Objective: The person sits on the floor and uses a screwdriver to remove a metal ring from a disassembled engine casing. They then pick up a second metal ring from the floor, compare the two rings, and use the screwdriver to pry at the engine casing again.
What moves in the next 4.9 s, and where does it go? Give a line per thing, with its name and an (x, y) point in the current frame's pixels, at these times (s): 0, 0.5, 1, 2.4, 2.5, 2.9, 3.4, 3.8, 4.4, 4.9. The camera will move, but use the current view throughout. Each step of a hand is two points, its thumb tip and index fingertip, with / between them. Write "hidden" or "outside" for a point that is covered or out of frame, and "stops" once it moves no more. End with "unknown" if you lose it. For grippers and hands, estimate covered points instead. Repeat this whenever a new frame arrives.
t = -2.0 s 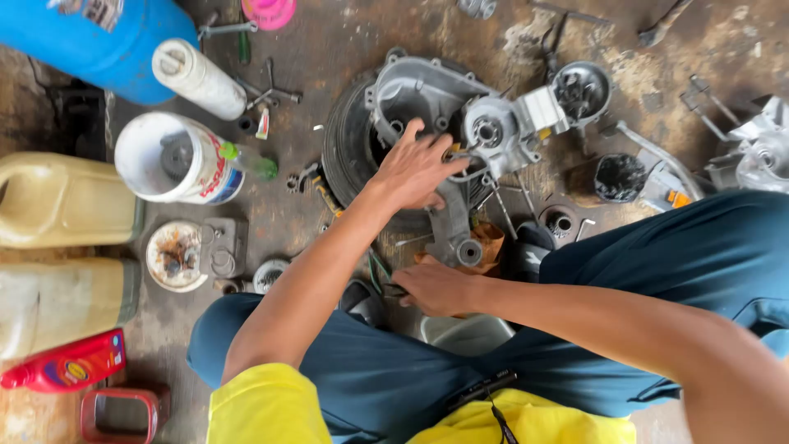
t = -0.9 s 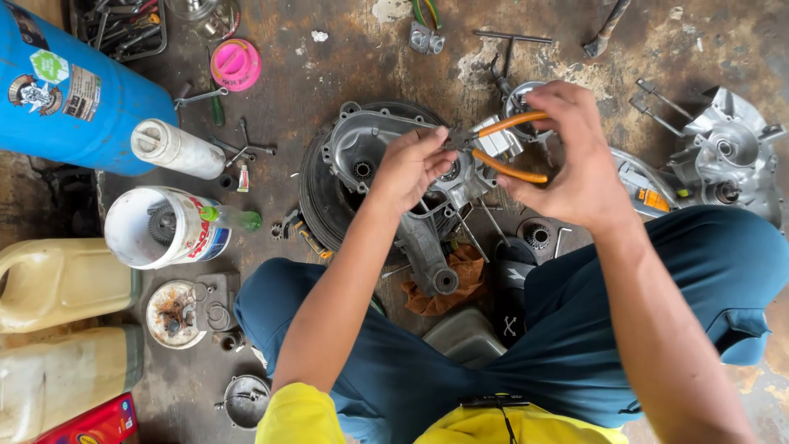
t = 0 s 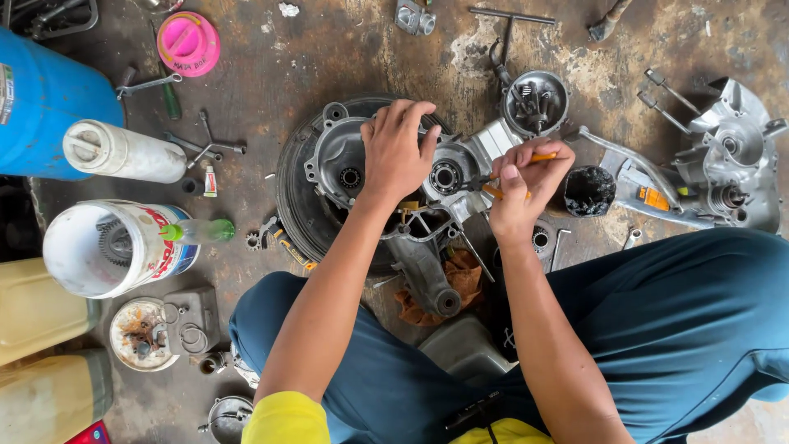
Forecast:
orange-handled circlip pliers: (505, 179) (496, 179) (502, 182) (488, 194) (491, 194) (491, 191) (494, 189) (503, 189) (503, 185) (495, 183)
silver engine casing half: (419, 191) (416, 191) (418, 190) (414, 195) (414, 194) (416, 193) (416, 195) (420, 197) (420, 198) (402, 206)
left hand: (434, 131)/(429, 111) (438, 133)/(432, 116) (438, 131)/(432, 117) (426, 116)/(430, 117) (423, 115)/(429, 116) (422, 121)/(429, 116) (435, 131)/(436, 123) (441, 148)/(444, 139) (437, 147)/(439, 138) (351, 135)/(347, 132)
right hand: (510, 165)/(540, 149) (509, 164)/(540, 154) (492, 170)/(532, 161) (510, 185)/(537, 180) (511, 184)/(538, 181) (508, 175)/(533, 178) (511, 172)/(535, 175) (519, 164)/(541, 161) (515, 160)/(547, 145) (481, 187)/(507, 161)

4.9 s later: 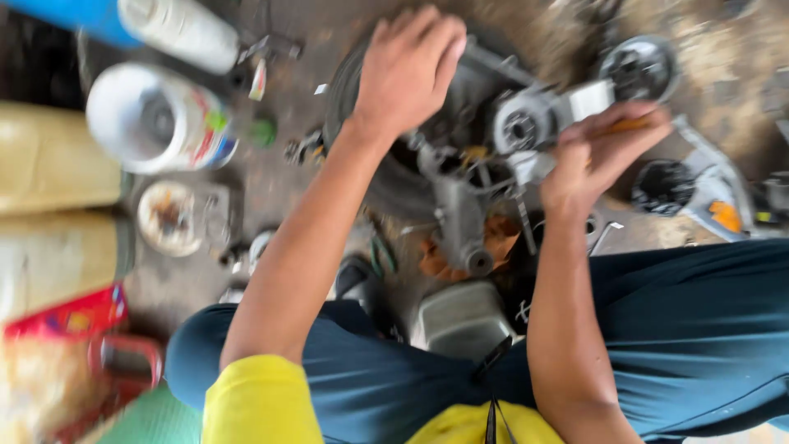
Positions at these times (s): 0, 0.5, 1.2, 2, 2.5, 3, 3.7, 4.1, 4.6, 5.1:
orange-handled circlip pliers: (598, 133) (564, 178) (613, 192) (644, 180) (592, 152) (551, 143) (544, 154) (547, 128) (550, 134) (545, 118)
yellow and black screwdriver: hidden (417, 243) (408, 219) (390, 172) (461, 0) (486, 4) (526, 4) (513, 7) (503, 3) (508, 20)
left hand: (459, 41)/(455, 36) (387, 224)/(381, 229) (432, 243)/(427, 234) (356, 238)/(363, 214) (509, 44)/(537, 58) (507, 44)/outside (528, 31)/outside (525, 36)/(518, 16) (520, 34)/(508, 16) (524, 44)/(508, 16)
right hand: (579, 135)/(624, 109) (587, 156)/(646, 97) (596, 178)/(671, 101) (632, 157)/(687, 113) (596, 135)/(645, 115) (557, 120)/(590, 126) (529, 131)/(571, 135) (536, 130)/(570, 95) (532, 131)/(578, 107) (561, 113)/(566, 72)

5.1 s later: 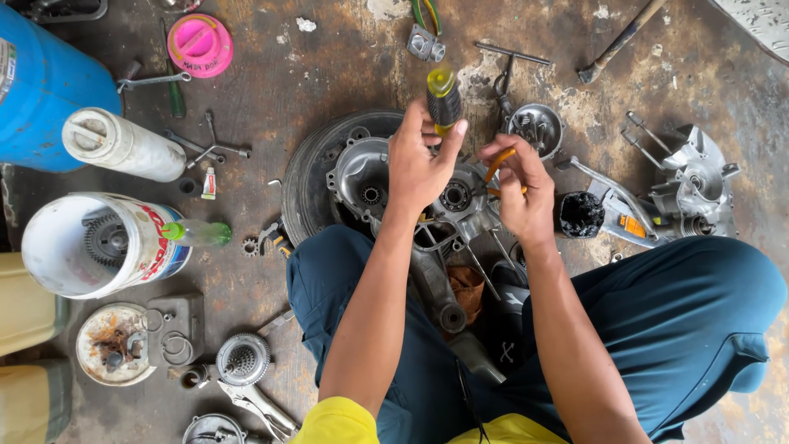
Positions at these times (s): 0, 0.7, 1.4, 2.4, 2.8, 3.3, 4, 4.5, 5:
orange-handled circlip pliers: (496, 175) (499, 153) (495, 178) (499, 176) (501, 181) (497, 183) (508, 185) stops
yellow and black screwdriver: (444, 107) (443, 118) (445, 121) (469, 147) (462, 164) (467, 167) (483, 148) (510, 124) (497, 124)
left hand: (465, 124)/(443, 105) (463, 132)/(439, 109) (463, 133)/(440, 111) (480, 162)/(472, 132) (472, 179)/(478, 149) (475, 184)/(482, 157) (505, 156)/(505, 145) (537, 127)/(514, 126) (529, 127)/(508, 121)
right hand: (507, 169)/(501, 138) (512, 156)/(514, 104) (516, 175)/(518, 138) (514, 171)/(514, 149) (517, 171)/(518, 151) (516, 168)/(514, 150) (524, 172)/(520, 156) (526, 176)/(523, 159) (518, 191)/(521, 152)

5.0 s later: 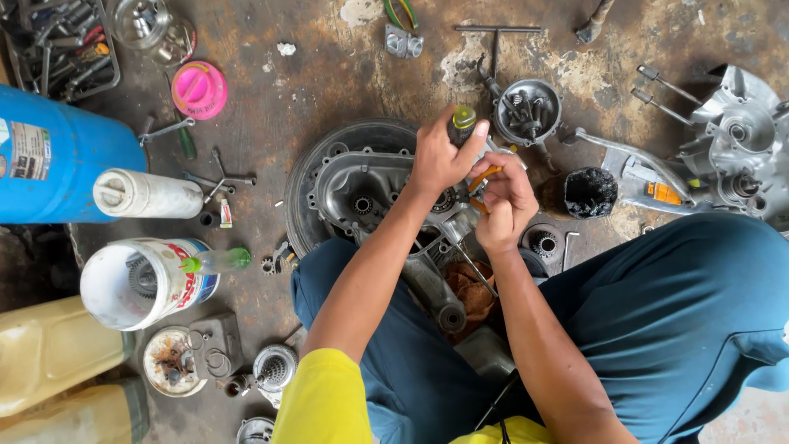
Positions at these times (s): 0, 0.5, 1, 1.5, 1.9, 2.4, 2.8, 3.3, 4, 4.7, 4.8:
orange-handled circlip pliers: (478, 189) (481, 177) (487, 184) (481, 193) (481, 188) (481, 185) (481, 187) (481, 194) (494, 195) (489, 183) (490, 180)
yellow and black screwdriver: (460, 128) (475, 122) (488, 122) (459, 121) (456, 105) (471, 121) (453, 144) (465, 143) (489, 131) (491, 121) (492, 120)
left hand: (492, 127)/(473, 122) (506, 125)/(484, 118) (519, 125)/(499, 121) (480, 121)/(466, 125) (480, 102)/(469, 104) (493, 122)/(482, 113) (477, 142)/(472, 139) (498, 145)/(476, 133) (520, 129)/(499, 119) (520, 124)/(497, 120) (518, 123)/(495, 120)
right hand: (489, 195)/(487, 155) (493, 186)/(500, 141) (501, 194)/(506, 151) (491, 205)/(491, 162) (498, 195)/(490, 158) (498, 192)/(485, 162) (497, 185)/(485, 162) (492, 200)/(489, 161) (511, 196)/(519, 153) (506, 182)/(512, 142) (504, 179)/(508, 140)

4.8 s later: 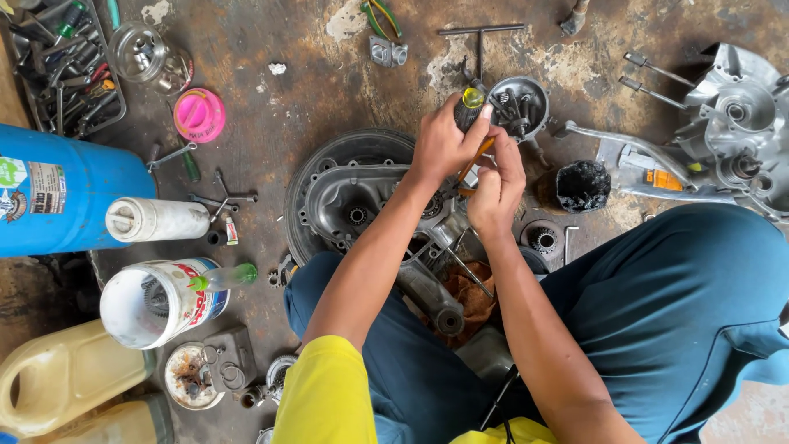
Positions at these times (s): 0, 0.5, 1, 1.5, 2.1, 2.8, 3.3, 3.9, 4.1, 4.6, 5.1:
orange-handled circlip pliers: (470, 170) (477, 155) (456, 191) (515, 188) (507, 203) (502, 215) stops
yellow and black screwdriver: (469, 110) (469, 107) (461, 106) (456, 107) (451, 106) (448, 108) (454, 129) (459, 132) (465, 136) (473, 139) (471, 144)
left hand: (493, 111)/(473, 110) (496, 107)/(475, 107) (490, 107)/(470, 106) (487, 105)/(472, 102) (472, 106)/(466, 103) (459, 112)/(451, 117) (447, 147)/(425, 122) (450, 205)/(426, 204) (444, 206)/(438, 212) (446, 203)/(448, 207) (450, 207)/(432, 205)
right hand: (483, 168)/(484, 128) (488, 157)/(484, 127) (467, 195)/(466, 162) (557, 179)/(571, 155) (485, 191)/(532, 162) (429, 99)/(437, 86) (454, 98)/(465, 104) (458, 102)/(469, 105) (464, 106)/(474, 104) (470, 109)/(480, 101) (471, 109)/(471, 114)

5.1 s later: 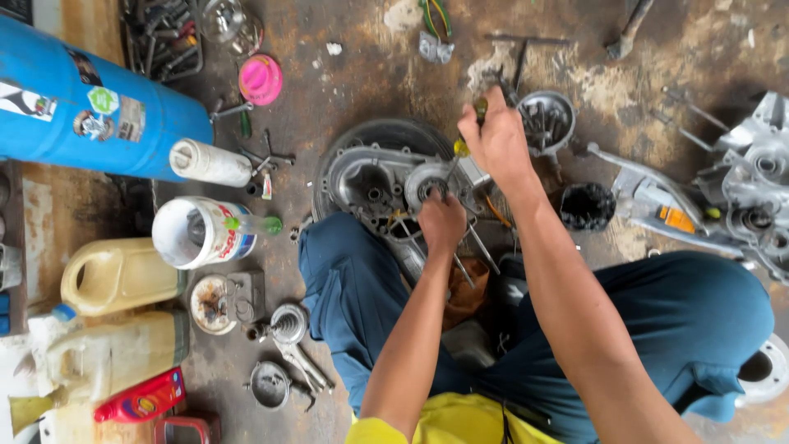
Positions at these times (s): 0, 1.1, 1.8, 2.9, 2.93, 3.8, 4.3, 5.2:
yellow and black screwdriver: (467, 136) (488, 161) (500, 189) (493, 190) (492, 190) (492, 193) (493, 191) (489, 176)
left hand: (448, 194)/(434, 190) (441, 189)/(453, 198) (440, 189)/(443, 194) stops
right hand: (472, 104)/(474, 108) (489, 140)/(498, 141) (504, 196)/(507, 183) (494, 195)/(501, 184) (493, 195)/(500, 184) (493, 208)/(509, 194) (499, 204)/(506, 184) (481, 179)/(499, 174)

